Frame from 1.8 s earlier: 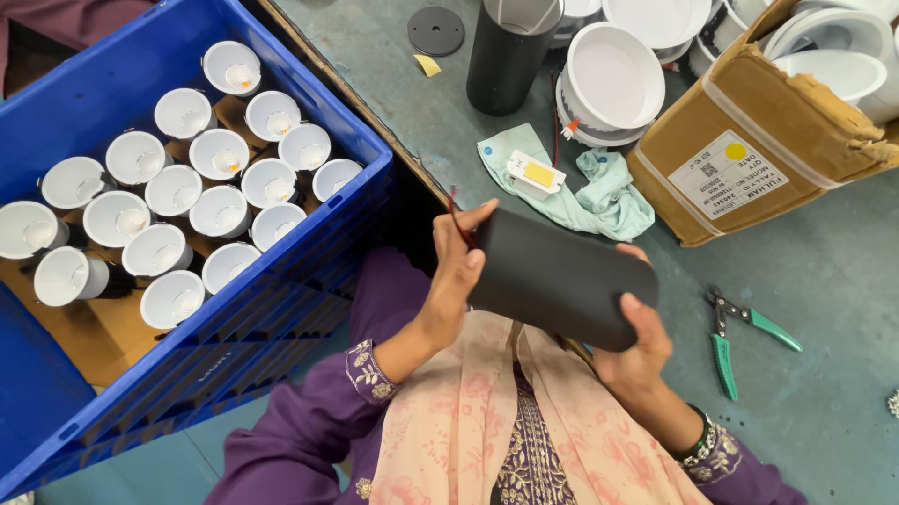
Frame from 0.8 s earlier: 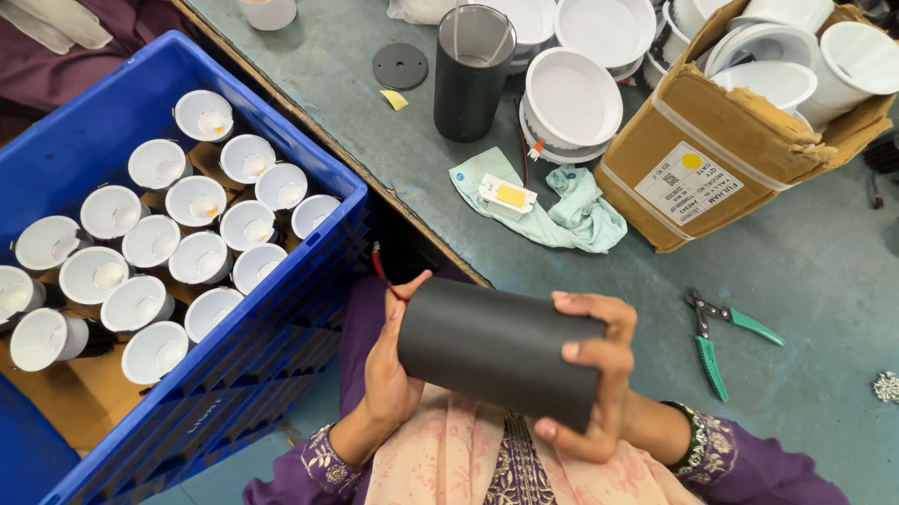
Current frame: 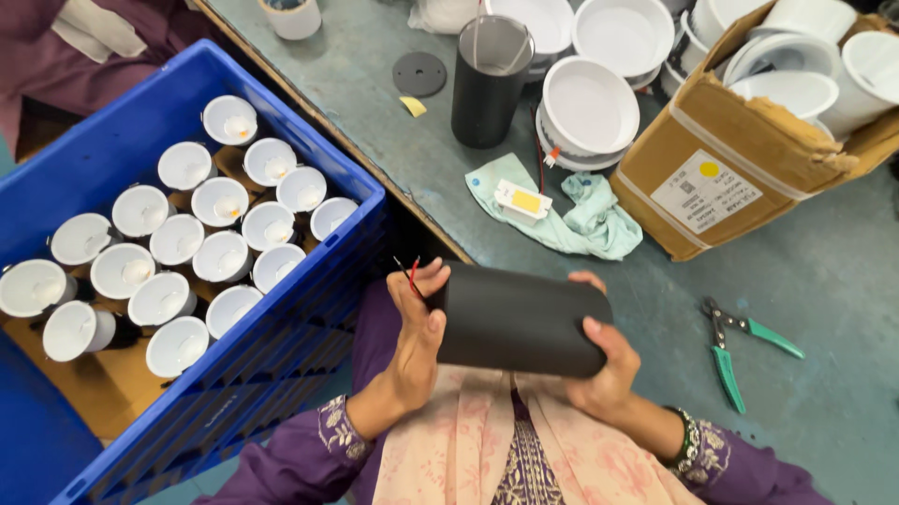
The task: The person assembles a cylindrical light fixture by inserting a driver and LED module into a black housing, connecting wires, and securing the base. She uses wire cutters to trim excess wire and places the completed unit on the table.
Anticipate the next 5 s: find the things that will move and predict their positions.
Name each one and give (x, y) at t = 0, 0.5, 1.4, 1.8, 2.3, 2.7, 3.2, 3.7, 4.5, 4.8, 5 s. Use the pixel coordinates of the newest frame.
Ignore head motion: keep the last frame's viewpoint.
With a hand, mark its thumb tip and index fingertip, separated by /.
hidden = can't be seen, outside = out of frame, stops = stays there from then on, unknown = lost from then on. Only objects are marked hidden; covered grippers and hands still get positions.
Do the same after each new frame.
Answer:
black capped cylindrical light fixture with red wire: (523, 321) (552, 279) (719, 295) (723, 283) stops
black open cylindrical housing with white wires: (490, 81) (490, 81) (490, 81) (490, 81) (493, 88) (482, 162) (503, 214) (485, 163) (514, 191) stops
white LED driver with red and black leads: (523, 201) (523, 201) (523, 201) (523, 201) (510, 197) (585, 246) (585, 285) (602, 289) (583, 304) stops
left hand: (436, 317)/(438, 265) (521, 359)/(481, 243) (555, 242)/(546, 180) (494, 100)/(481, 57) (490, 95)/(494, 55) (479, 184)/(475, 172) (508, 264)/(508, 251) (473, 214)/(484, 206) (502, 299)/(519, 288) (511, 290)/(527, 281) (514, 289)/(530, 279)
right hand: (595, 318)/(580, 270) (612, 286)/(559, 268) (688, 303)/(779, 294) (703, 335)/(818, 341) (489, 196)/(486, 150) (601, 229)/(586, 198) (596, 293)/(591, 262) (613, 286)/(607, 274) (579, 312)/(602, 282) (596, 308)/(612, 284) (593, 306)/(607, 282)

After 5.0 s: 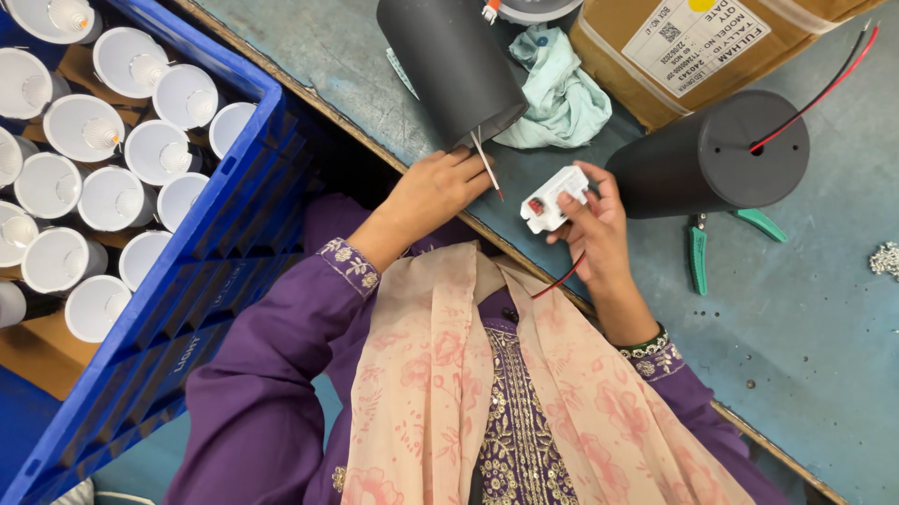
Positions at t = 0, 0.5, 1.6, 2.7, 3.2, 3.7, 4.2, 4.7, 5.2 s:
white LED driver with red and black leads: (553, 199) (565, 193) (559, 150) (554, 149) (553, 149) (554, 149) (553, 146) (553, 142) (557, 139)
left hand: (474, 188)/(491, 175) (474, 187)/(492, 171) (506, 176)/(503, 164) (519, 176)/(511, 166) (520, 174)/(512, 166) (521, 175)/(514, 163) (525, 167)/(518, 153) (499, 168)/(502, 148) (468, 200)/(487, 187)
right hand: (563, 196)/(578, 165) (555, 220)/(577, 158) (545, 181)/(581, 115) (540, 180)/(577, 112) (537, 177)/(579, 112) (534, 172)/(580, 106) (536, 171)/(577, 98) (537, 170)/(573, 104) (540, 162)/(582, 107)

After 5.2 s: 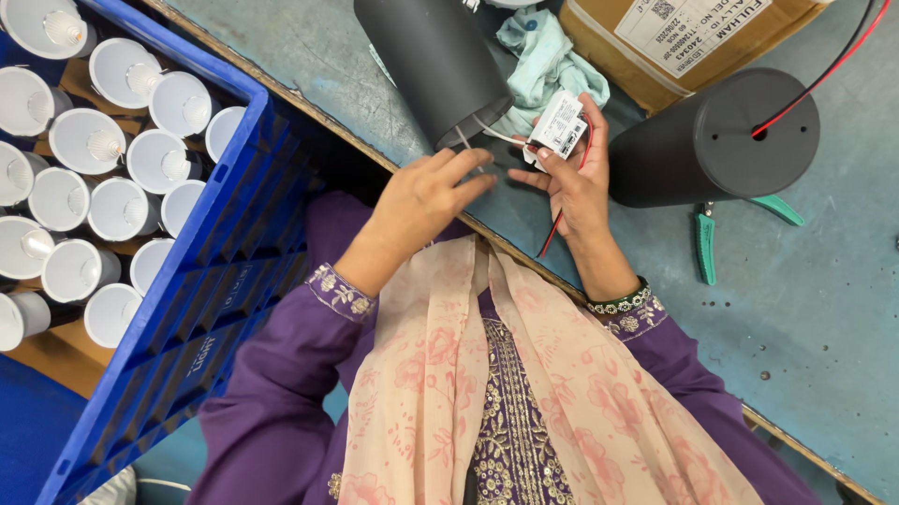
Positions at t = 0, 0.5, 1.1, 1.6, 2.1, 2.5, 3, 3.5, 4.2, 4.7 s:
left hand: (466, 194)/(484, 180) (479, 177)/(488, 165) (501, 165)/(501, 152) (498, 164)/(504, 152) (503, 162)/(495, 163) (505, 160)/(498, 160) (502, 165)/(511, 155) (513, 162)/(515, 146) (493, 153)/(501, 144) (510, 159)/(503, 148)
right hand: (540, 150)/(583, 90) (538, 154)/(585, 86) (532, 160)/(574, 93) (528, 157)/(573, 96) (524, 156)/(571, 92) (524, 157)/(572, 90) (537, 151)/(583, 91) (535, 155)/(581, 101) (527, 153)/(582, 101) (524, 154)/(581, 99)

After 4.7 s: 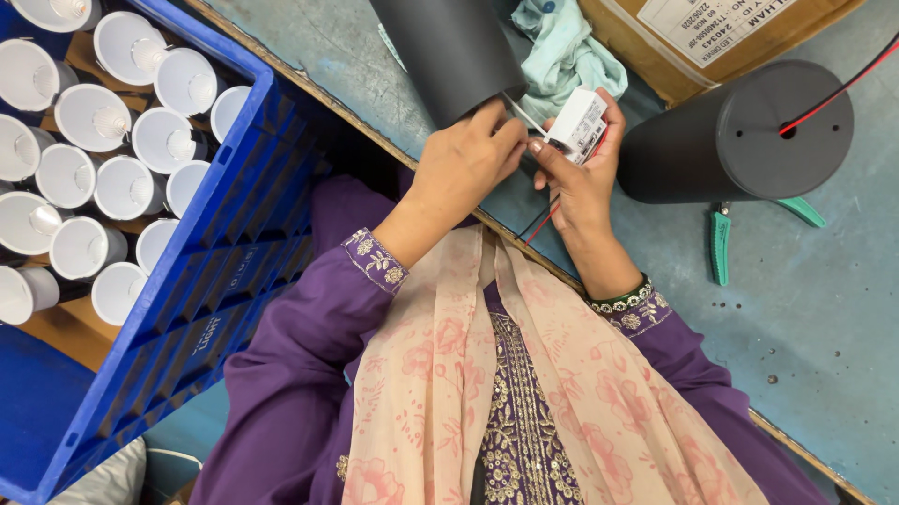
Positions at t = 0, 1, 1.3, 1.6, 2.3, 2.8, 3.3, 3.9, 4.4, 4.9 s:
black open cylindrical housing with white wires: (448, 50) (448, 50) (448, 50) (448, 50) (448, 50) (448, 50) (448, 50) (479, 46) (473, 139) (473, 139)
white LED driver with red and black leads: (576, 125) (567, 118) (564, 120) (564, 120) (562, 124) (559, 123) (557, 122) (599, 31) (608, 50) (557, 27)
left hand: (521, 149)/(514, 137) (523, 140)/(517, 133) (522, 144)/(516, 137) (522, 146)/(517, 137) (522, 146)/(515, 139) (523, 147)/(516, 140) (496, 143)/(497, 128) (449, 14)/outside (480, 63)/outside (531, 54)/outside
right hand: (536, 143)/(598, 87) (547, 150)/(598, 84) (543, 153)/(595, 88) (545, 153)/(597, 88) (537, 153)/(596, 90) (535, 151)/(594, 90) (541, 155)/(589, 83) (567, 92)/outside (613, 37)/outside (591, 26)/(567, 2)

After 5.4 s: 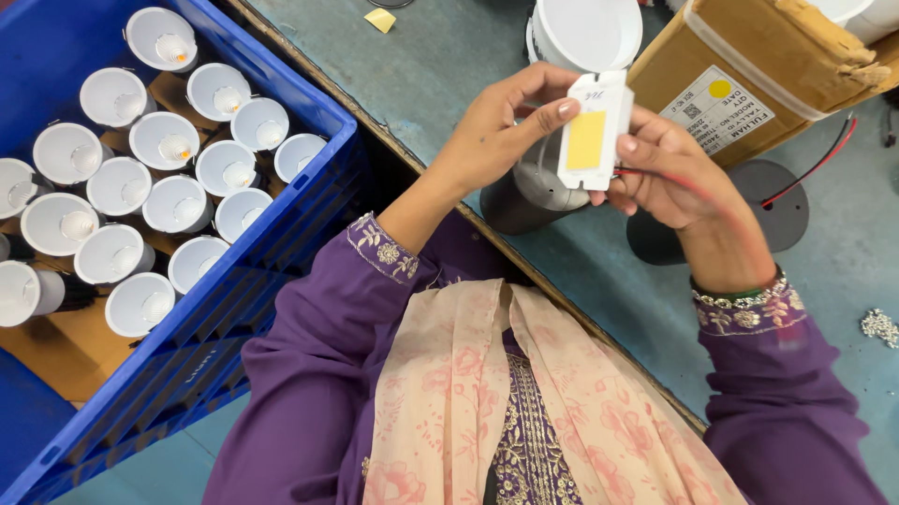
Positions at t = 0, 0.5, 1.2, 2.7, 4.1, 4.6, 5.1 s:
white LED driver with red and black leads: (594, 130) (612, 115) (604, 114) (603, 114) (593, 126) (602, 128) (606, 145)
yellow adhesive backing strip: (586, 140) (601, 123) (587, 121) (588, 120) (560, 106) (522, 205) (492, 284)
left hand: (575, 109)/(590, 87) (577, 160)/(577, 150) (570, 150)/(568, 142) (561, 149)/(564, 143) (530, 106)/(524, 94) (494, 220)/(469, 218) (549, 138)/(557, 109)
right hand: (624, 136)/(586, 121) (655, 111)/(603, 129) (640, 115)/(587, 125) (638, 111)/(583, 130) (622, 126)/(579, 121) (640, 127)/(588, 130) (636, 150)/(586, 135)

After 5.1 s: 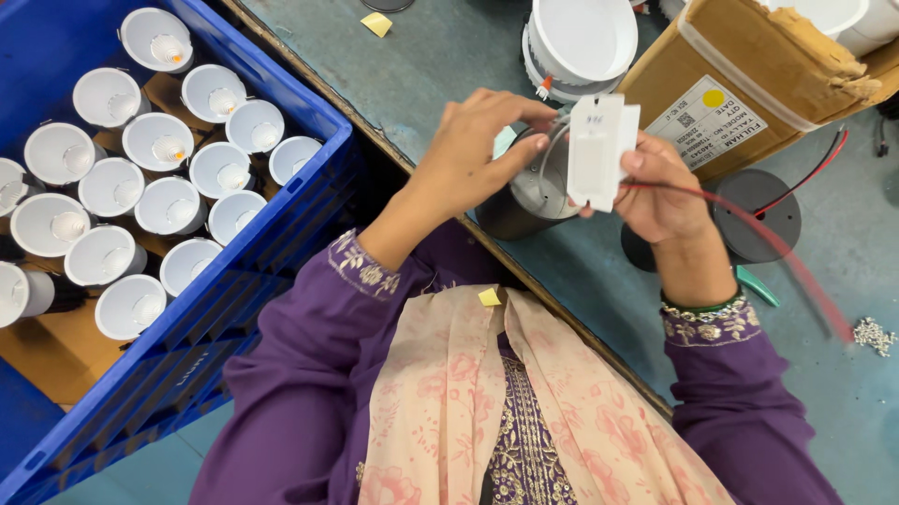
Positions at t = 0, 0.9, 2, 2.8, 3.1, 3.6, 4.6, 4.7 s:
black open cylindrical housing with white wires: (531, 184) (531, 184) (538, 179) (567, 213) (587, 202) (572, 216) (558, 219) (566, 217)
white LED driver with red and black leads: (601, 151) (570, 165) (551, 169) (552, 234) (563, 234) (556, 233) (540, 242) (543, 240)
left hand: (544, 145)/(552, 116) (532, 176)/(527, 146) (497, 230)/(537, 110) (494, 231)/(508, 191) (522, 221)/(542, 187) (578, 182)/(578, 182) (523, 318)/(523, 181) (540, 317)/(529, 184)
right hand: (631, 158)/(581, 142) (565, 191)/(596, 144) (545, 196)/(580, 162) (577, 259)/(566, 211) (583, 262)/(576, 207) (566, 264)/(582, 217) (548, 270)/(568, 222) (552, 268)/(571, 219)

